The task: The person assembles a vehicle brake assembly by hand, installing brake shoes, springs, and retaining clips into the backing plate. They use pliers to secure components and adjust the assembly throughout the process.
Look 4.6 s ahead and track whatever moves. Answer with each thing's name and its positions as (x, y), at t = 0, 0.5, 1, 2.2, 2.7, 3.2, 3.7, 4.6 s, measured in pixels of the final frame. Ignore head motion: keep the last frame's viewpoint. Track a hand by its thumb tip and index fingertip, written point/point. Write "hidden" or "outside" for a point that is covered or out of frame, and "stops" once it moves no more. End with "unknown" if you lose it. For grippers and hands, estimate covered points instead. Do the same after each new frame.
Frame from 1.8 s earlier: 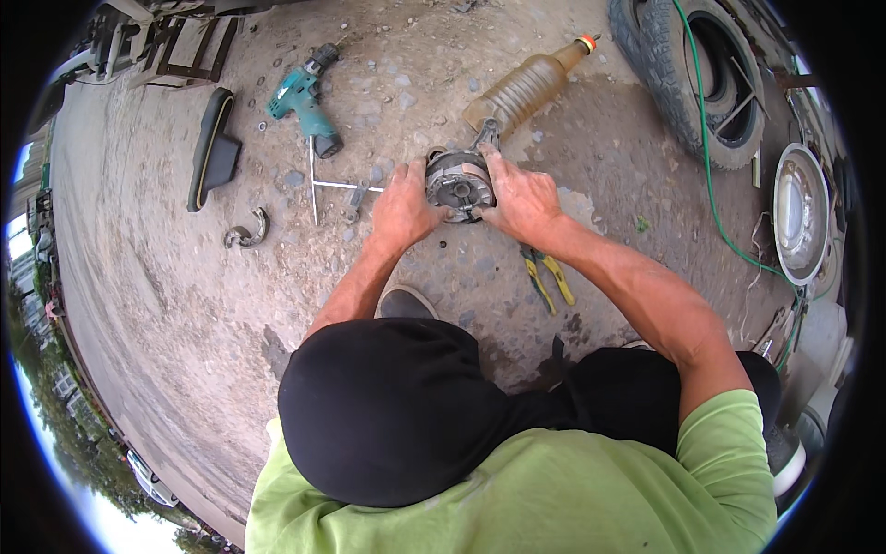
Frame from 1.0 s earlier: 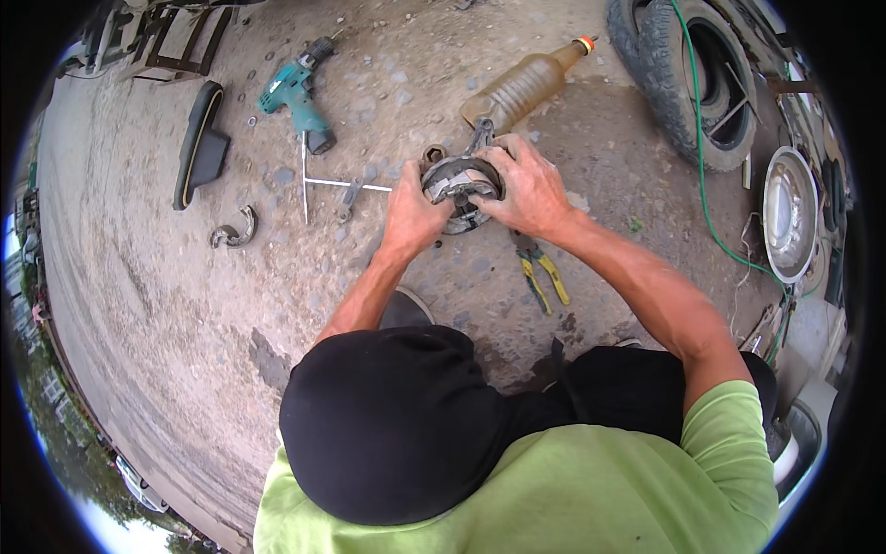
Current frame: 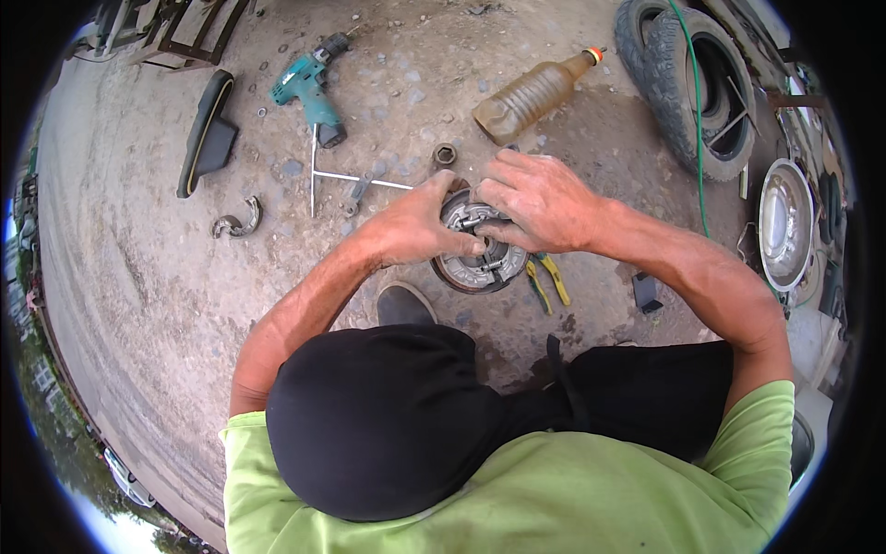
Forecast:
round drum brake backing plate with brake shoes: (478, 241) (497, 233) (466, 159) (489, 168) (483, 189) (492, 215) (488, 230) (497, 264)
left hand: (480, 254)/(463, 189) (502, 268)/(468, 204) (440, 164)/(432, 127) (502, 204)/(438, 142) (483, 221)/(450, 155) (484, 251)/(464, 187) (489, 258)/(472, 194) (485, 271)/(473, 220)
right hand: (493, 231)/(488, 197) (531, 237)/(507, 200) (470, 215)/(488, 161) (508, 184)/(524, 158) (532, 185)/(527, 117) (520, 230)/(520, 201) (523, 243)/(528, 213) (509, 280)/(532, 234)

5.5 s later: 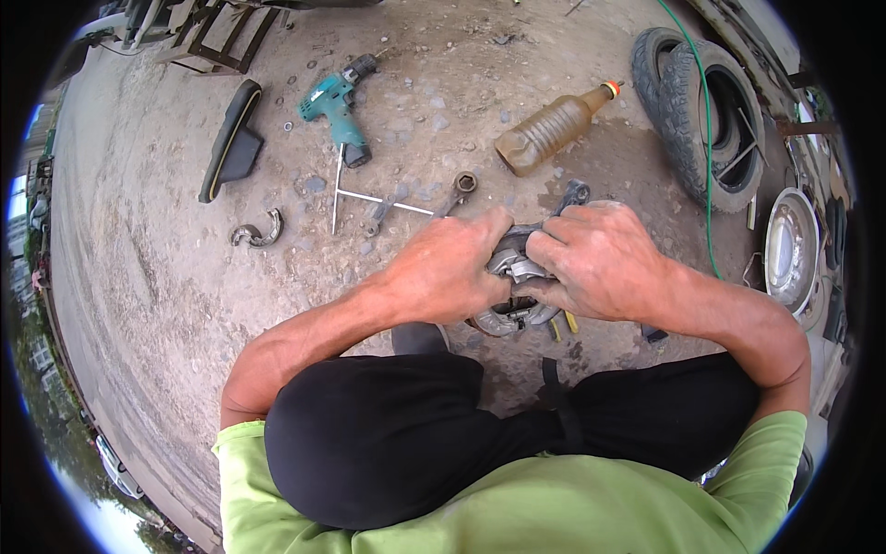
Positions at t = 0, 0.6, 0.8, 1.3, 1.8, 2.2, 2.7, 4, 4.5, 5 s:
round drum brake backing plate with brake shoes: (516, 276) (512, 290) (507, 301) (486, 314) (486, 308) (486, 308) (495, 273) (497, 305) (491, 291) (499, 303)
left hand: (497, 284)/(485, 242) (485, 297)/(480, 249) (484, 309)/(481, 258) (468, 320)/(458, 276) (467, 314)/(456, 271) (465, 315)/(447, 282) (482, 273)/(468, 250) (490, 302)/(471, 277) (482, 288)/(463, 268) (484, 300)/(470, 274)
right hand: (533, 294)/(554, 258) (531, 305)/(564, 269) (528, 313)/(560, 279) (514, 322)/(543, 290) (513, 312)/(535, 278) (510, 318)/(534, 290) (510, 275)/(523, 253) (508, 296)/(530, 290) (499, 286)/(518, 276) (502, 305)/(522, 293)

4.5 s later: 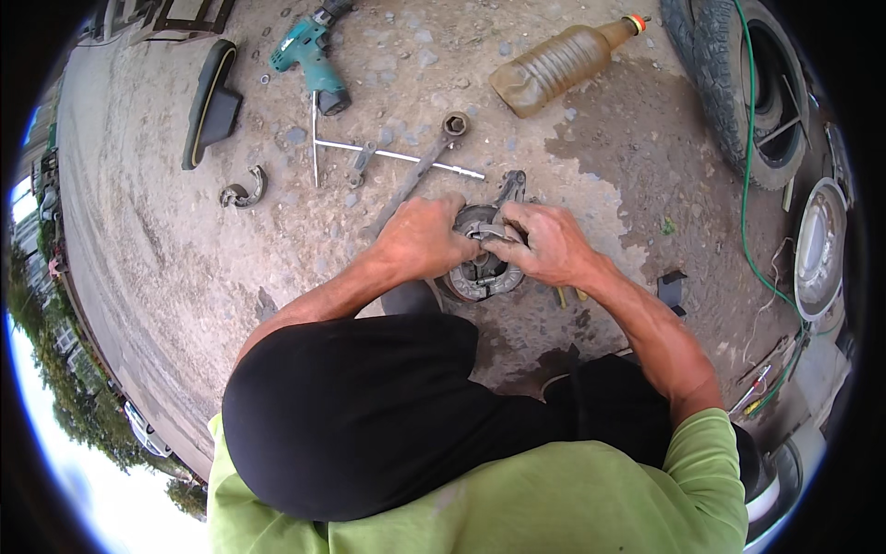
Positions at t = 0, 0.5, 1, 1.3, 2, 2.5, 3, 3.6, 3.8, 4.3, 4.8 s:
round drum brake backing plate with brake shoes: (483, 252) (489, 268) (511, 284) (502, 284) (488, 263) (488, 208) (480, 197) (483, 164) (484, 148) (486, 118) (487, 118)
left hand: (473, 248)/(453, 223) (473, 264)/(459, 232) (492, 280)/(478, 242) (488, 284)/(474, 249) (480, 263)/(457, 227) (483, 212)/(450, 180) (481, 194)/(455, 157) (480, 121)/(462, 121) (454, 98)/(457, 99) (437, 103)/(445, 85) (452, 126)/(441, 92)
right hand: (492, 248)/(516, 235) (490, 274)/(518, 257) (526, 289)/(558, 271) (520, 290)/(553, 277) (504, 251)/(529, 235) (496, 189)/(539, 145) (502, 164)/(512, 152) (494, 121)/(520, 118) (507, 98)/(530, 96) (528, 91)/(498, 109) (525, 99)/(506, 110)

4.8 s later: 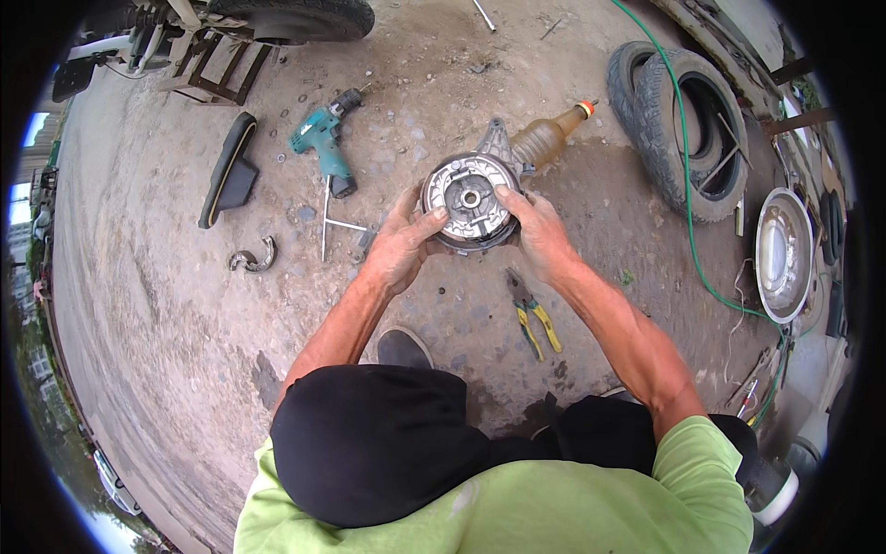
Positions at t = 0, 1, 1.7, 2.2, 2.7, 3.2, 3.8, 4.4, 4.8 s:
round drum brake backing plate with brake shoes: (471, 202) (449, 226) (445, 224) (432, 219) (422, 191) (494, 109) (448, 151) (449, 154) (456, 157)
short metal brake lever arm: (364, 245) hidden hidden hidden hidden (361, 249) (408, 222) (435, 208) (438, 207)
left hand: (446, 208)/(435, 182) (362, 188)/(446, 184) (382, 189)/(423, 194) (390, 201)/(418, 196) (366, 191)/(386, 190) (364, 254)/(354, 241) (412, 225)/(410, 219) (434, 226)/(428, 222) (436, 223)/(431, 220)
right hand: (499, 186)/(485, 195) (478, 202)/(475, 204) (467, 199)/(466, 203) (447, 195)/(444, 193) (427, 181)/(421, 191) (516, 97)/(494, 104) (459, 142)/(448, 147) (460, 147)/(447, 146) (459, 172)/(455, 149)

